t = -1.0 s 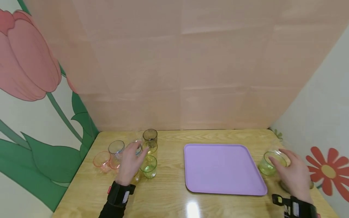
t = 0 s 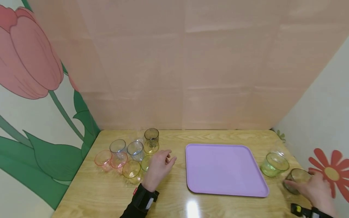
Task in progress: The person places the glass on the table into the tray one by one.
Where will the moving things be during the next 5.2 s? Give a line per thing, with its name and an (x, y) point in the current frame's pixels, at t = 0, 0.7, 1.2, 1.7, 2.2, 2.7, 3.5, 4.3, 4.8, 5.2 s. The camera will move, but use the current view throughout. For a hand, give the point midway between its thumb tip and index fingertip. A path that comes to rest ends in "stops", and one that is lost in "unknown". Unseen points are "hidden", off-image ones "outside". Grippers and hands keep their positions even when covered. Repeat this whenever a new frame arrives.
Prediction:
smoky gray glass: (297, 178) (299, 172) (300, 160) (255, 153) (246, 153) (245, 150) (242, 147) (244, 146) stops
left hand: (183, 155) (194, 171) (196, 176) stops

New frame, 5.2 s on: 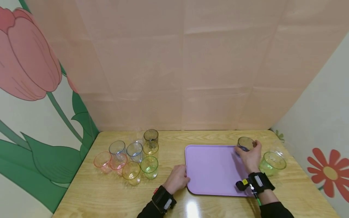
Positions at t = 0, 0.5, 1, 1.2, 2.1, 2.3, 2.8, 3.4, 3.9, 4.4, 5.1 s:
right hand: (256, 143) (257, 140) (263, 140) (267, 141) (286, 153) (284, 154) (284, 155) (281, 158) (279, 158) (280, 156) (274, 153)

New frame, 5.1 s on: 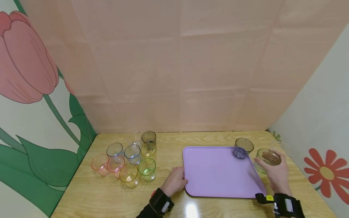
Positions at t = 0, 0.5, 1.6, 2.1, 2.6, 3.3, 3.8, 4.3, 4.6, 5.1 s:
green glass: (267, 160) (256, 162) (251, 164) stops
right hand: (272, 154) (262, 155) (256, 160) (257, 161) (257, 162) (258, 162) (264, 163) (273, 165) (285, 162) (294, 160)

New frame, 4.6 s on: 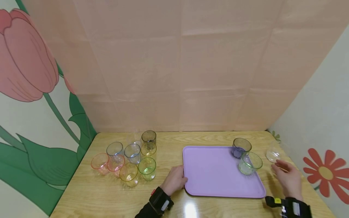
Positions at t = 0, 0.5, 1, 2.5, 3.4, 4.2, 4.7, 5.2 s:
clear glass: (276, 153) (276, 153) (276, 153) (278, 155) (281, 160) (275, 169) (271, 170) (268, 176)
right hand: (284, 161) (293, 160) (291, 154) (289, 147) (290, 155) (286, 163) (281, 166) (277, 172)

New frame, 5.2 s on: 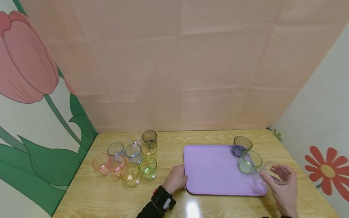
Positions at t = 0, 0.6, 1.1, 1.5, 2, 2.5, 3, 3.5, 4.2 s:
clear glass: (269, 175) (265, 181) (261, 180) (259, 178) stops
left hand: (196, 177) (196, 176) (196, 177) (196, 177) (196, 177) (196, 172) (192, 163) (185, 160) (185, 159)
right hand: (279, 171) (272, 176) (266, 174) (275, 164) (279, 157) (272, 164) (267, 170) (264, 170) (263, 168)

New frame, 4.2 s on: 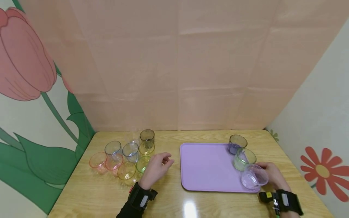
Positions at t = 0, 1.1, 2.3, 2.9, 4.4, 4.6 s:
green glass: (145, 166) (145, 166) (146, 168) (147, 167) (165, 153) (168, 152)
left hand: (182, 158) (161, 154) (160, 162) (159, 163) (176, 148) (181, 148)

